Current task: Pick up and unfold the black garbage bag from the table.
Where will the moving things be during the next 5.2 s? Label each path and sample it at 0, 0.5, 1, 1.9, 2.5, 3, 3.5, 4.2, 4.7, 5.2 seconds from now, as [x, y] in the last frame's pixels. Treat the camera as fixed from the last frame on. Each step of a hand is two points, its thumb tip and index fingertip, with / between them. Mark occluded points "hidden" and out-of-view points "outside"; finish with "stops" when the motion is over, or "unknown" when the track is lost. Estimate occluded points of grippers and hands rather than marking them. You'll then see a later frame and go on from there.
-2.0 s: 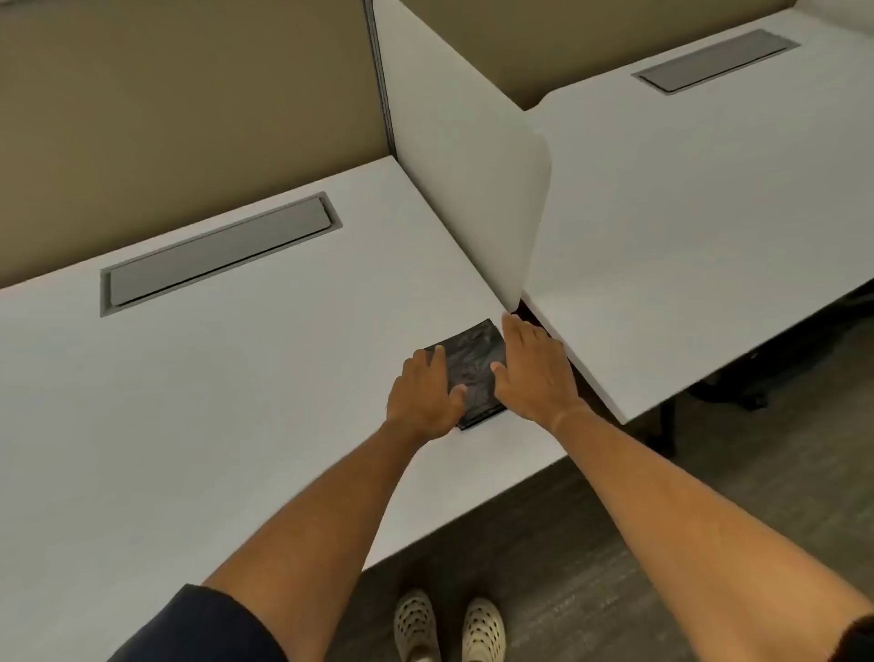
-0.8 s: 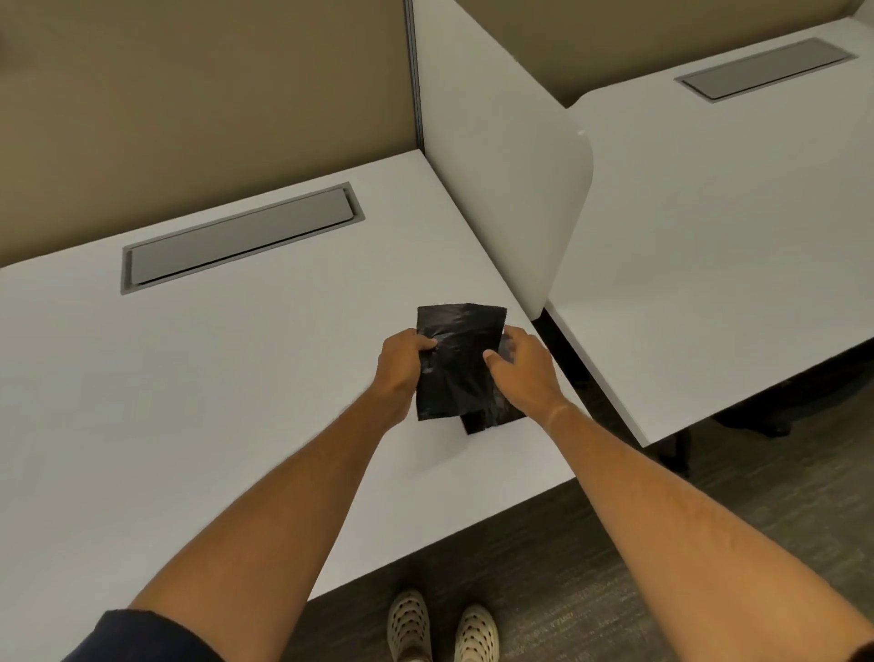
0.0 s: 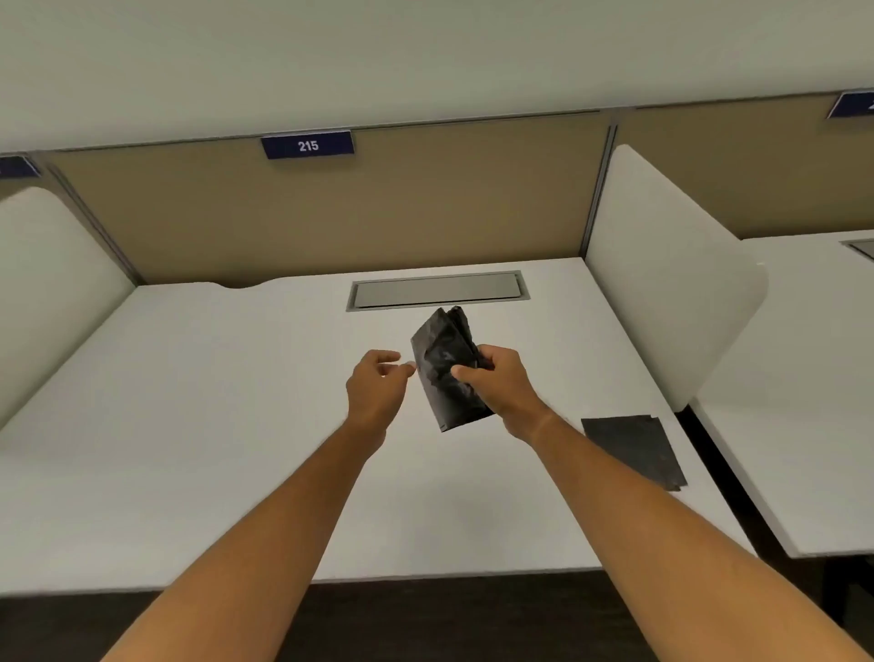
black garbage bag: [449, 371] [263, 423] [265, 418] [279, 408] [290, 410] [291, 436] [262, 434] [265, 427] [249, 429] [248, 407]
left hand: [410, 362]/[399, 357] [261, 385]/[275, 405] [235, 381]/[248, 402] [204, 361]/[197, 363] [267, 355]/[284, 371] [149, 371]/[151, 386] [102, 354]/[93, 342] [203, 308]/[202, 320] [204, 316]/[199, 267] [169, 275]/[151, 288]
right hand: [453, 370]/[454, 366] [248, 406]/[267, 413] [274, 391]/[276, 410] [334, 351]/[334, 365] [268, 371]/[285, 383] [422, 351]/[421, 351] [376, 322]/[378, 325] [287, 314]/[285, 318] [285, 287]/[250, 278] [373, 349]/[344, 325]

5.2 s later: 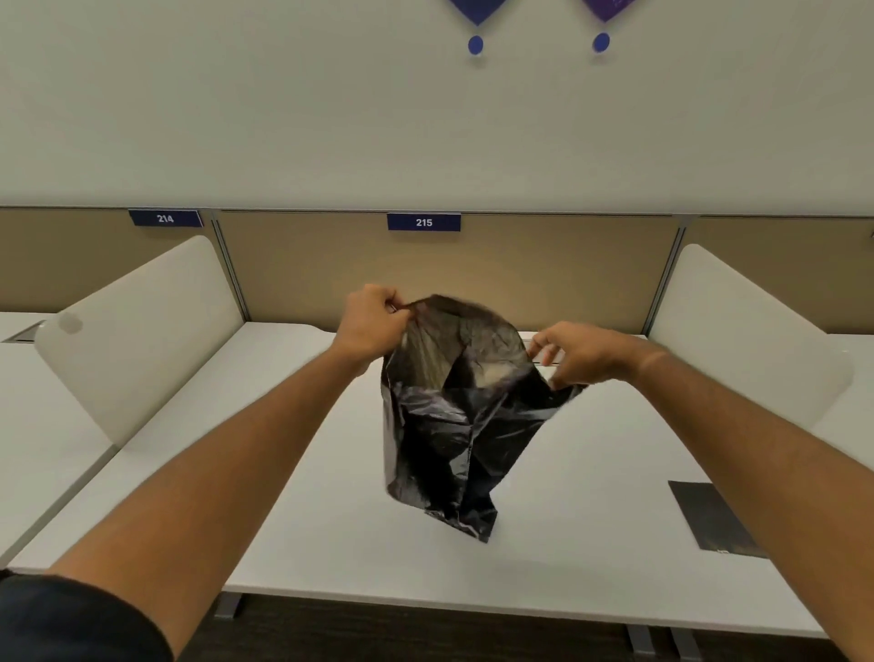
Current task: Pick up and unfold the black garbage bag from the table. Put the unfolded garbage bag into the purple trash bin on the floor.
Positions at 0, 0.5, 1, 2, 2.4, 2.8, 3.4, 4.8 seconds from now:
black garbage bag: [460, 416] [446, 409] [417, 376] [372, 412] [318, 494] [212, 657] outside outside
left hand: [415, 312]/[410, 320] [405, 275]/[404, 284] [280, 265]/[278, 267] [247, 345]/[251, 339] [193, 430]/[192, 444] [3, 624]/[11, 653] outside outside
right hand: [554, 383]/[525, 363] [466, 405]/[473, 375] [543, 373]/[546, 367] [483, 371]/[471, 354] [409, 412]/[400, 414] [315, 555]/[317, 553] outside outside

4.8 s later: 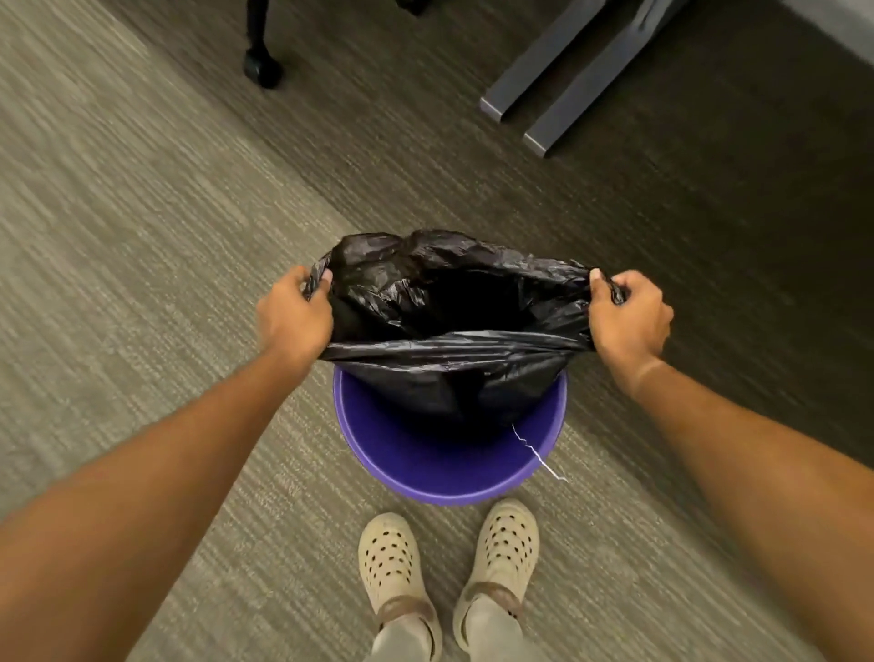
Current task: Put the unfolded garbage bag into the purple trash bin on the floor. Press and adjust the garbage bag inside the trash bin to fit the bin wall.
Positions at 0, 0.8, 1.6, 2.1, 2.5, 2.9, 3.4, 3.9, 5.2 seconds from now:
black garbage bag: [457, 325] [450, 349] [453, 367] [450, 380] [448, 372] [448, 376] [447, 373] [452, 370] [456, 373]
left hand: [321, 269]/[320, 282] [334, 351]/[321, 357] [353, 439]/[349, 425] [362, 491]/[348, 457] [369, 465]/[362, 448] [339, 452]/[325, 433] [445, 406]/[440, 382] [426, 420]/[413, 386] [449, 430]/[435, 390]
right hand: [598, 272]/[603, 294] [563, 374]/[578, 382] [575, 453]/[575, 445] [531, 487]/[535, 466] [527, 473]/[523, 455] [548, 479]/[549, 453] [444, 394]/[434, 379] [461, 422]/[457, 379] [450, 403]/[446, 361]

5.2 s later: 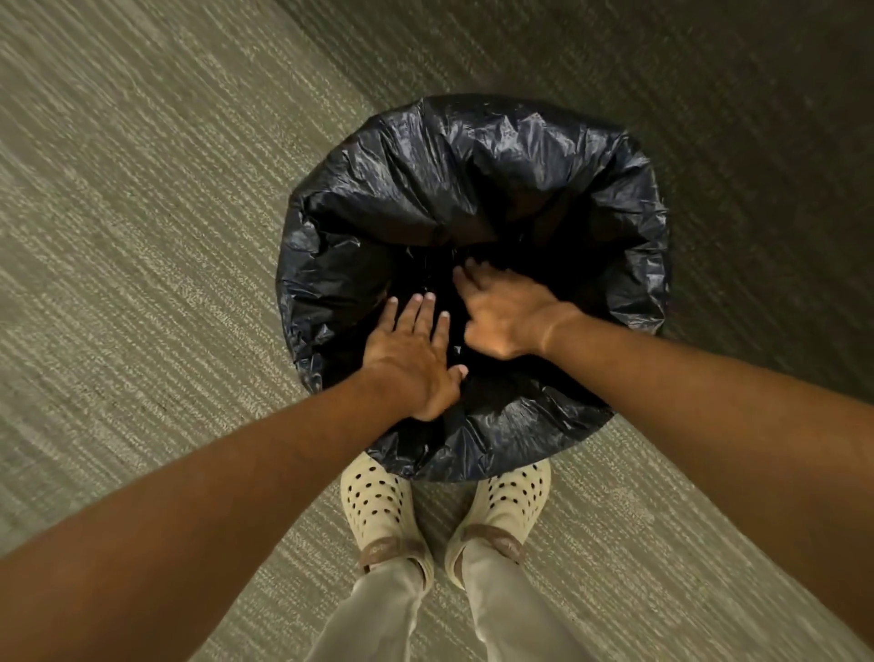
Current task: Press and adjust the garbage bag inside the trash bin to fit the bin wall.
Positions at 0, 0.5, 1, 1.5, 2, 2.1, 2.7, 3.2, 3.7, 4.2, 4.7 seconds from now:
left hand: [459, 362]/[440, 306] [450, 364]/[452, 313] [425, 362]/[412, 324] [445, 360]/[439, 310] [435, 362]/[433, 311] [436, 369]/[432, 320] [452, 364]/[444, 305] [458, 375]/[451, 324] [447, 363]/[438, 315] [441, 361]/[420, 302] [372, 267]/[392, 164]
right hand: [461, 326]/[458, 266] [464, 360]/[451, 308] [470, 355]/[465, 302] [450, 287]/[457, 275] [432, 331]/[440, 301] [435, 343]/[442, 303] [467, 373]/[475, 323] [466, 282]/[447, 245] [445, 353]/[446, 302] [479, 345]/[495, 287] [571, 213]/[580, 126]

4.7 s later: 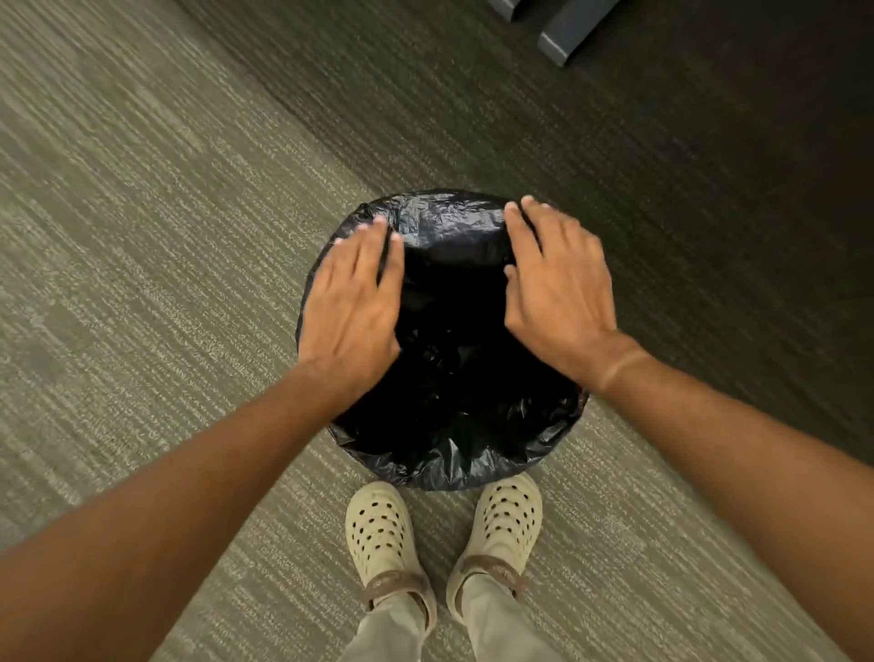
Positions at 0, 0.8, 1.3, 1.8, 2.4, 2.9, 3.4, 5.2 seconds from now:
left hand: [370, 317]/[384, 241] [338, 215]/[341, 252] [354, 207]/[355, 244] [295, 283]/[307, 288] [282, 306]/[291, 315] [288, 354]/[305, 366] [309, 415]/[330, 424] [356, 441]/[375, 438]
right hand: [518, 271]/[518, 210] [522, 183]/[535, 250] [508, 176]/[526, 240] [586, 250]/[571, 267] [620, 284]/[597, 311] [614, 322]/[564, 342] [595, 414]/[565, 427] [547, 448]/[517, 445]

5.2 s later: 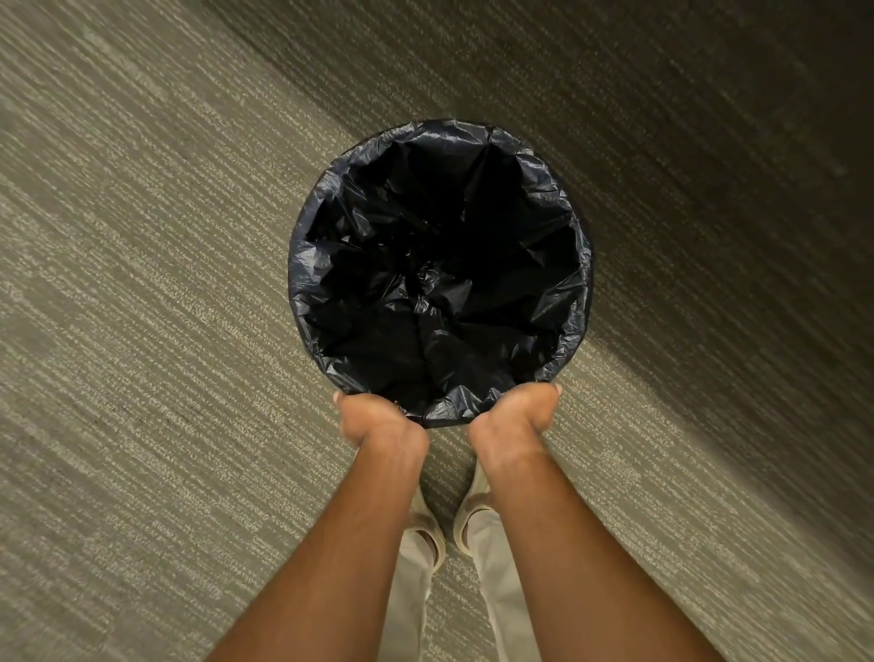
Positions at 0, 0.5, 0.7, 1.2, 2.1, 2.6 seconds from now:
black garbage bag: [440, 273] [440, 275] [439, 277] [442, 278] outside outside
purple trash bin: [440, 276] [440, 276] [440, 276] [441, 281] outside outside
left hand: [355, 390]/[374, 388] [274, 296]/[315, 305] [279, 307]/[300, 319] [292, 285]/[286, 260] outside outside
right hand: [545, 385]/[515, 386] [605, 306]/[576, 325] [602, 307]/[561, 315] [569, 319]/[561, 299] [750, 65]/[728, 57] outside

